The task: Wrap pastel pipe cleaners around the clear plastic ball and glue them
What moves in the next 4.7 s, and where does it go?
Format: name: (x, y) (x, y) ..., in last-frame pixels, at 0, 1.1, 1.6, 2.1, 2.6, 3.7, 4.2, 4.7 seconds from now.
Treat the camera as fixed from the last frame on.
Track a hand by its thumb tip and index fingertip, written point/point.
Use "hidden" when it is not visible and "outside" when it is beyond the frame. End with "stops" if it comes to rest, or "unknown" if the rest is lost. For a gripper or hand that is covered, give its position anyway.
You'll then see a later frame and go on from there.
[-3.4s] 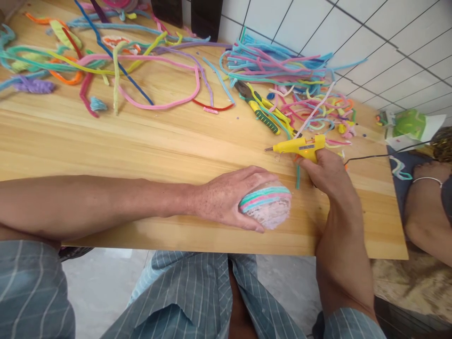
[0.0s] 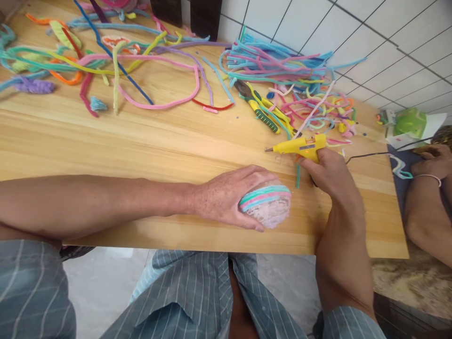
left hand: (262, 234)/(283, 184) (261, 234)/(283, 183) (258, 232)/(283, 184) (256, 233)/(284, 183) stops
right hand: (298, 158)/(308, 161) (299, 155)/(301, 157) (296, 158)/(304, 161) (295, 158)/(302, 159) (292, 158)/(301, 165) (294, 157)/(297, 157) (297, 158)/(302, 155) (296, 156)/(296, 147)

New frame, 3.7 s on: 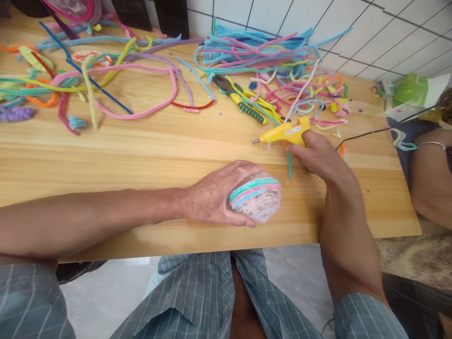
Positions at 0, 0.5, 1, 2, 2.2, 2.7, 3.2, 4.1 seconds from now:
right hand: (285, 145)/(288, 145) (288, 146)/(293, 143) (287, 145)/(286, 135) (290, 143)/(289, 135) stops

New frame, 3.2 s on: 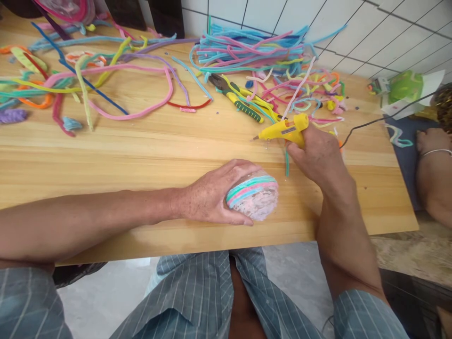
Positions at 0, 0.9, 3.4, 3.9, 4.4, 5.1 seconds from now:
yellow hot glue gun: (288, 129) (290, 129) (292, 126) hidden hidden outside
left hand: (245, 231)/(266, 172) (246, 230)/(266, 172) (247, 230)/(265, 172) (247, 230)/(266, 172) (244, 233)/(264, 166) (239, 177)/(246, 148)
right hand: (289, 142)/(288, 132) (288, 142)/(287, 134) (284, 140)/(293, 143) unknown

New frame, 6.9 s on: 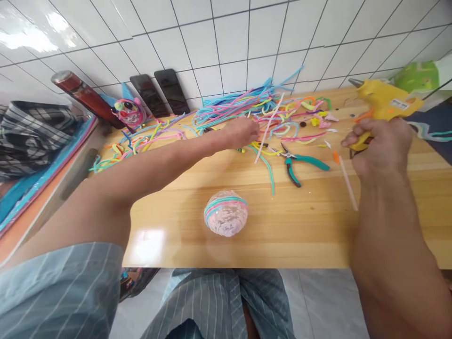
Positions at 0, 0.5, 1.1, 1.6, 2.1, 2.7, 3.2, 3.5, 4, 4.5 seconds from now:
yellow hot glue gun: (383, 102) (381, 102) (376, 105) (340, 119) (307, 124) (295, 144) (294, 144) (293, 145) stops
yellow utility knife: hidden hidden (205, 150) (212, 163) (221, 169) (225, 167) stops
left hand: (252, 136)/(252, 140) (256, 118)/(258, 116) (197, 149)/(196, 145) (208, 167)/(207, 163) (214, 172)/(220, 169) (218, 167)/(224, 168) stops
right hand: (356, 128)/(373, 119) (352, 127)/(373, 122) (344, 126)/(366, 126) (321, 139)/(334, 138) (287, 137)/(298, 148) (283, 158)/(292, 164) (276, 152)/(283, 153) (274, 151)/(282, 152) (274, 155)/(291, 162) (274, 154)/(290, 162)

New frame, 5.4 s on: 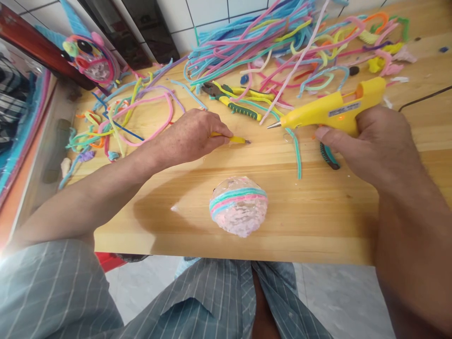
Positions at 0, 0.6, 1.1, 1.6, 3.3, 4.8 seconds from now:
yellow hot glue gun: (337, 110) (333, 112) (332, 112) (329, 112) (330, 112) (326, 114)
right hand: (309, 123)/(315, 123) (306, 126)/(323, 135) (303, 129)/(318, 131) stops

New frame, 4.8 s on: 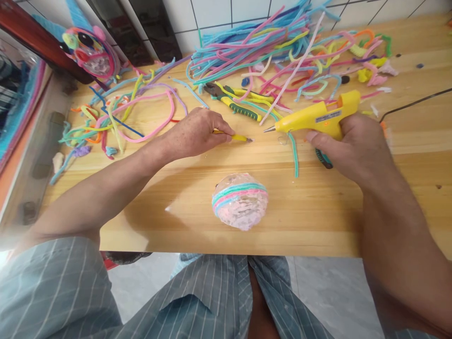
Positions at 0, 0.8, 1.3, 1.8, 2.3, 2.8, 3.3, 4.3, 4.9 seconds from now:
yellow hot glue gun: (321, 117) (321, 117) (322, 117) (320, 118) (321, 115) (320, 116) (318, 117) (315, 118) (311, 120)
yellow utility knife: (236, 137) (237, 139) (227, 137) (220, 134) (229, 138) (231, 134) (234, 139) (237, 141) (238, 141)
left hand: (228, 137)/(234, 138) (236, 141)/(238, 138) (221, 138)/(225, 138) (220, 145)/(223, 140) (223, 147)/(226, 144) (226, 142)/(230, 139) (226, 140)/(233, 137) (230, 140)/(235, 142) (231, 141)/(238, 143)
right hand: (300, 131)/(311, 133) (300, 129)/(317, 139) (299, 129)/(313, 136) (304, 134)/(317, 135) (302, 130)/(312, 131) (305, 130)/(308, 123) (303, 131)/(307, 123) (300, 131)/(306, 125) (300, 135)/(302, 125)

